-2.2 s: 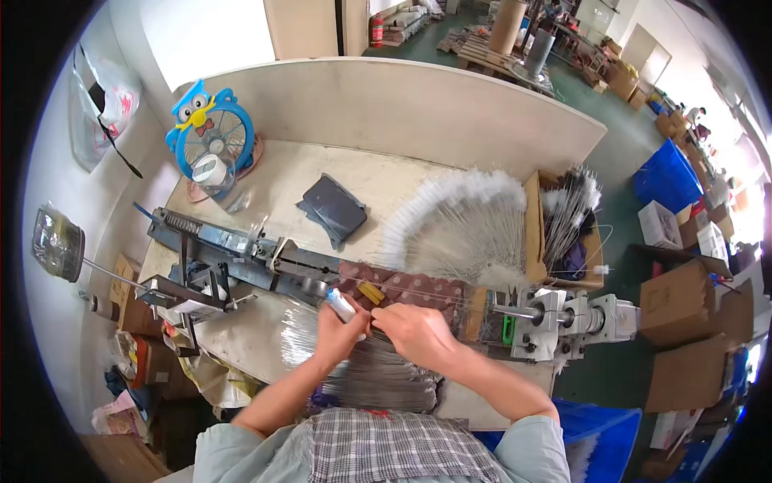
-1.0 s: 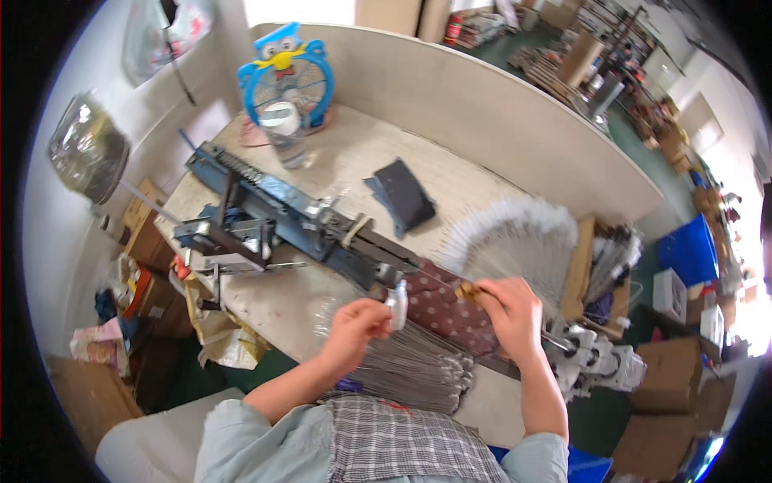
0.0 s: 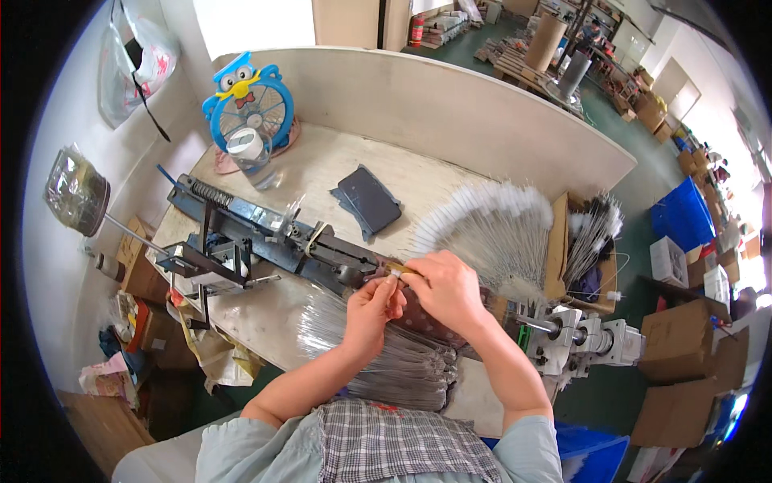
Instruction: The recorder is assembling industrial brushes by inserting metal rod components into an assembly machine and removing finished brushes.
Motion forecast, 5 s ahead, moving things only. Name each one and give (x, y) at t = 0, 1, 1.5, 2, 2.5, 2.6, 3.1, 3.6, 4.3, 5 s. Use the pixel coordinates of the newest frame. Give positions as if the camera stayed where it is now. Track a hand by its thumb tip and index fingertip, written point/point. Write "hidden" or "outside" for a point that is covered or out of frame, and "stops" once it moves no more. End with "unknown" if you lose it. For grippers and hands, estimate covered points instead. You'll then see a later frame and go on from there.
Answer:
small yellow brass guide tool: (401, 269) (401, 272) (397, 268) (395, 267) (395, 269) (394, 269) (398, 288) stops
black bristle feeder crank: (201, 320) (201, 320) (201, 320) (201, 320) (201, 320) (201, 320) (201, 320) (201, 320) (180, 303) (195, 320)
metal brush wire: hidden hidden hidden hidden hidden hidden (423, 286) (455, 295) stops
left hand: (388, 278)/(396, 284) (384, 279)/(387, 276) (386, 277)/(390, 278) (385, 279)/(387, 279) (388, 282)/(390, 279) (389, 283)/(390, 279) (351, 272)/(387, 278) (369, 292)/(387, 288) (178, 310)/(188, 311) (382, 289)/(389, 305)
right hand: (408, 275)/(412, 269) (406, 288)/(404, 275) (406, 288)/(404, 271) (407, 289)/(409, 277) (408, 290)/(406, 276) (406, 290)/(405, 276) (426, 298)/(427, 289) (438, 310)/(436, 295) (451, 368)/(448, 360) (457, 362)/(455, 357)

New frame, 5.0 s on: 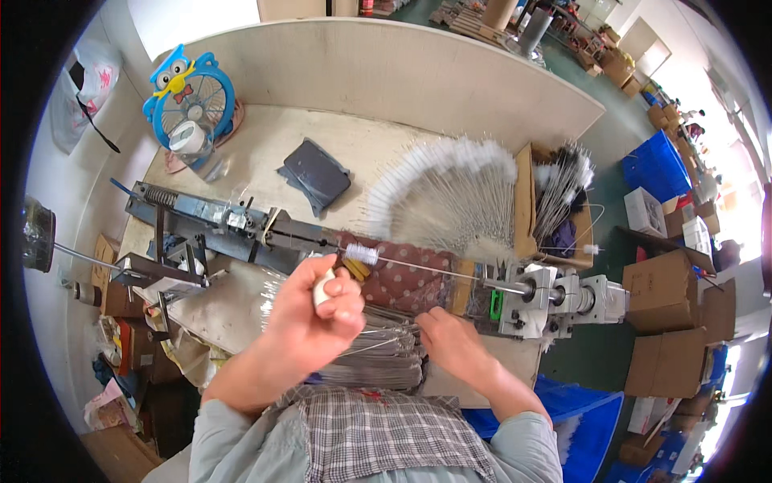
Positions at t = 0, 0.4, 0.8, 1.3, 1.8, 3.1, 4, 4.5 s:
white-wrapped lever handle: (323, 290) (311, 283) (278, 277) (273, 272) (273, 272) (323, 276) (319, 285) (319, 285)
small yellow brass guide tool: (356, 267) (356, 267) (356, 267) (356, 267) (356, 267) (352, 258) (375, 289) (407, 260)
metal brush wire: (376, 344) (521, 181) (469, 180) (436, 231) (403, 268) (380, 259) stops
white bristle tuft: hidden hidden hidden hidden hidden hidden (242, 281) (391, 255)
left hand: (332, 266)/(341, 283) (292, 280)/(323, 300) (275, 288)/(309, 282) (407, 267)/(409, 264) (356, 321)/(363, 312) (351, 292)/(340, 284) (240, 286)/(246, 288) (385, 265)/(392, 267)
right hand: (429, 334)/(426, 329) (538, 269)/(537, 259) (495, 270)/(495, 258) (476, 260)/(478, 256) (375, 272)/(378, 265) (366, 272)/(357, 261) (388, 292)/(386, 279) (421, 267)/(420, 253)

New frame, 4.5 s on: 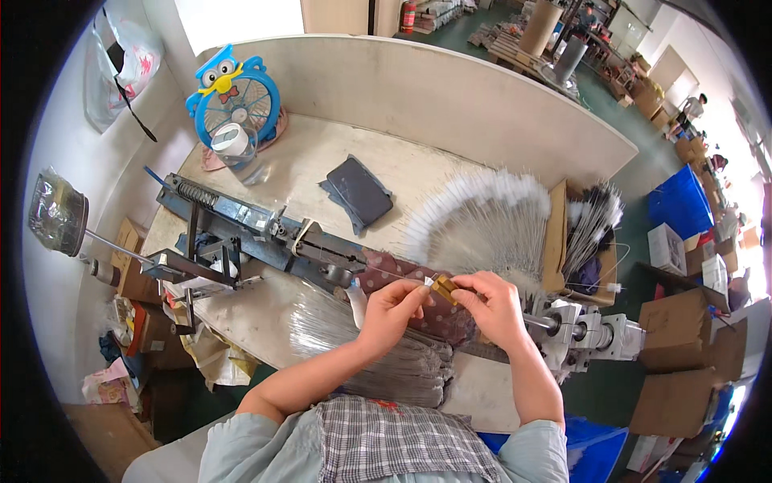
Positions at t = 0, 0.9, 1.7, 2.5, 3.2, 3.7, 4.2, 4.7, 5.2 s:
small yellow brass guide tool: (444, 287) (404, 276) (390, 263) (392, 264) (393, 265) (392, 265) (393, 282) stops
black bristle feeder crank: (187, 324) (187, 324) (187, 324) (187, 324) (187, 324) (187, 324) (187, 324) (187, 324) (171, 304)
metal brush wire: (414, 280) hidden hidden hidden hidden hidden (416, 292) (447, 294) (447, 294)
white bristle tuft: (428, 281) (382, 271) (383, 272) (379, 274) (385, 276) (383, 275) (395, 280) stops
left hand: (422, 290)/(428, 292) (383, 280)/(394, 288) (363, 274)/(379, 274) (380, 275)/(389, 273) (384, 279)/(388, 273) (388, 280)/(388, 273) (341, 275)/(380, 279) (340, 305)/(346, 290) (165, 308)/(175, 308)
right hand: (457, 295)/(457, 282) (405, 275)/(408, 269) (395, 286)/(396, 269) (401, 288)/(394, 266) (404, 289)/(405, 271) (406, 289)/(406, 272) (418, 301)/(419, 290) (431, 338)/(430, 328) (426, 350)/(431, 351)

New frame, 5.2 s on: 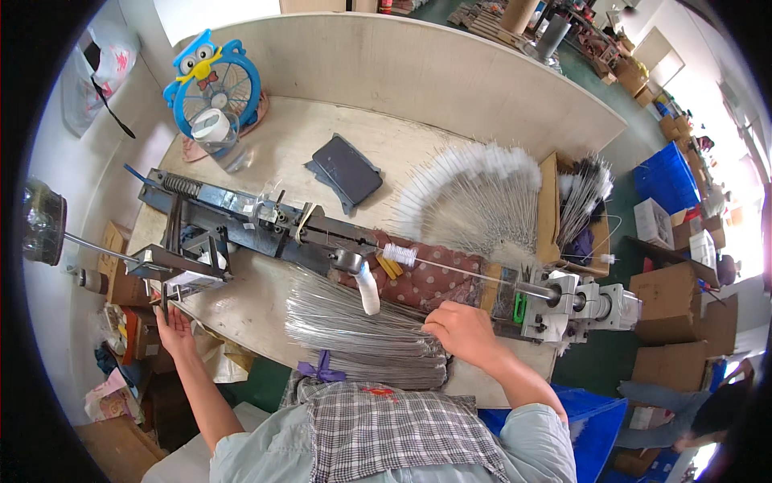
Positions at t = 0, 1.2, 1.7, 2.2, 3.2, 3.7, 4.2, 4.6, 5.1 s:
white-wrapped lever handle: (367, 289) (367, 289) (367, 289) (367, 289) (363, 283) (352, 276) stops
small yellow brass guide tool: (388, 266) (388, 266) (388, 266) hidden hidden (384, 259) (394, 288) (421, 254) (431, 267)
black bristle feeder crank: (162, 303) (179, 321) stops
metal brush wire: (449, 268) (449, 268) (457, 252) hidden hidden hidden hidden hidden hidden
metal brush wire: hidden (563, 183) (482, 196) (442, 265) (447, 263) (433, 261) stops
white bristle tuft: hidden hidden hidden hidden hidden hidden (234, 271) (387, 278) (392, 248)
left hand: (156, 308)/(166, 307) (365, 301)/(382, 327) (435, 256)/(442, 244) (348, 303)/(351, 297) (373, 289)/(366, 284) (364, 291)/(347, 282) (231, 274)/(240, 277) (382, 288)/(388, 295) (394, 257)/(401, 262)
right hand: (427, 328)/(432, 328) (570, 259)/(567, 251) (514, 268)/(515, 261) (378, 261)/(383, 256) (372, 252)/(377, 246) (383, 270)/(386, 250) (397, 290)/(402, 281) (437, 260)/(439, 244) (445, 268)/(447, 260)

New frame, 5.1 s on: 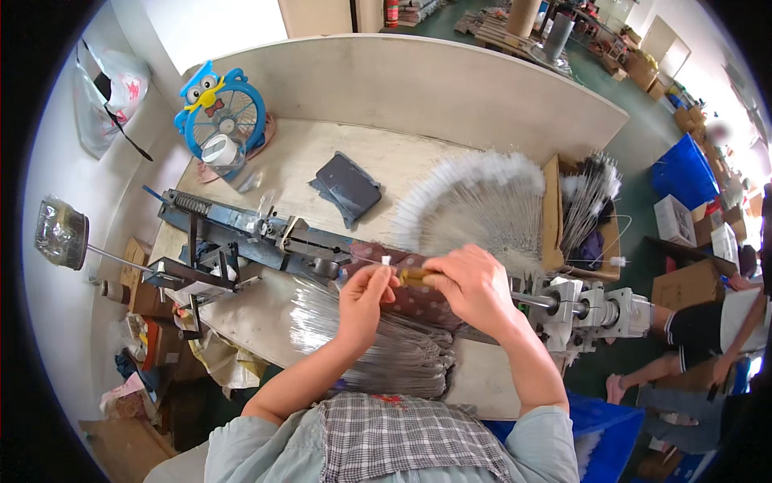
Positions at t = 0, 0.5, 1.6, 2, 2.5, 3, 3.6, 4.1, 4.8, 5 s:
white-wrapped lever handle: (351, 295) (351, 295) (351, 295) (351, 295) (351, 295) (351, 295) (351, 295) (351, 295) (338, 294) (293, 282)
small yellow brass guide tool: (415, 278) (384, 266) (374, 261) (376, 256) (376, 253) (371, 277) stops
metal brush wire: (414, 269) hidden hidden hidden hidden (405, 275) (434, 279) stops
white bristle tuft: (386, 261) (359, 261) (351, 264) (353, 265) (357, 264) (376, 269) stops
left hand: (386, 270)/(393, 274) (367, 265)/(386, 274) (369, 268)/(372, 263) (367, 266)/(375, 265) (377, 267)/(379, 261) (332, 265)/(373, 260) (268, 294)/(281, 289) (192, 319)/(204, 319) (338, 267)/(357, 290) (291, 279)/(329, 298)
right hand: (432, 279)/(434, 270) (386, 261)/(390, 256) (385, 278)/(379, 260) (387, 276)/(385, 254) (394, 275)/(389, 258) (410, 282)/(410, 273) (432, 332)/(431, 321) (448, 342)/(447, 333) (490, 343)/(485, 333) (560, 324)/(557, 317)

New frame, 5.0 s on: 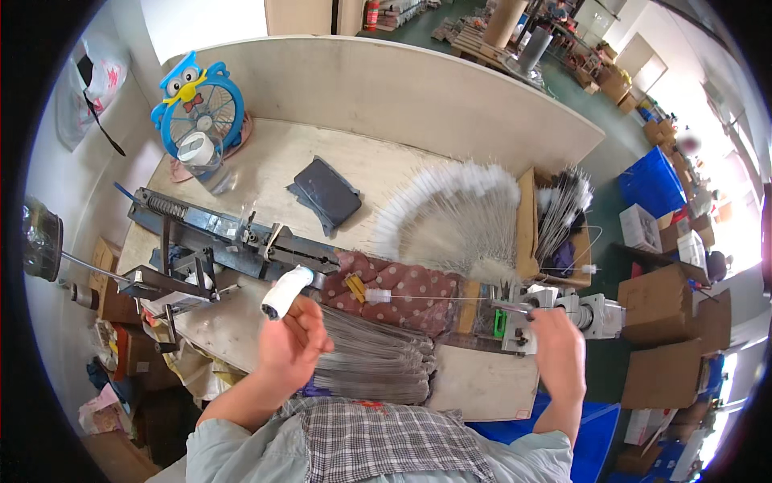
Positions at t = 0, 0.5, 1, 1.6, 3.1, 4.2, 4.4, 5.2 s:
white-wrapped lever handle: (285, 292) (288, 288) (288, 288) (294, 293) (332, 297) (332, 297) hidden hidden
small yellow brass guide tool: (356, 287) (356, 287) (356, 287) (356, 287) (366, 296) (408, 291) (372, 255) (366, 274)
metal brush wire: (428, 298) (447, 275) hidden hidden hidden hidden hidden hidden
metal brush wire: (489, 301) (461, 215) (421, 288) (415, 281) (404, 283) (404, 283) hidden hidden
white bristle tuft: hidden hidden hidden hidden (221, 293) (366, 269) stops
left hand: (277, 288)/(319, 308) (450, 285)/(451, 279) (360, 323)/(361, 314) (283, 270)/(321, 288) (218, 293)/(230, 298) (368, 279)/(375, 280) (355, 275)/(364, 278) (328, 270)/(354, 267)
right hand: (539, 329)/(537, 322) (500, 277)/(497, 265) (370, 283)/(373, 278) (344, 272)/(356, 268) (371, 305)/(376, 296) (423, 291)/(422, 277) (385, 262)/(389, 253) (361, 281)/(366, 259)

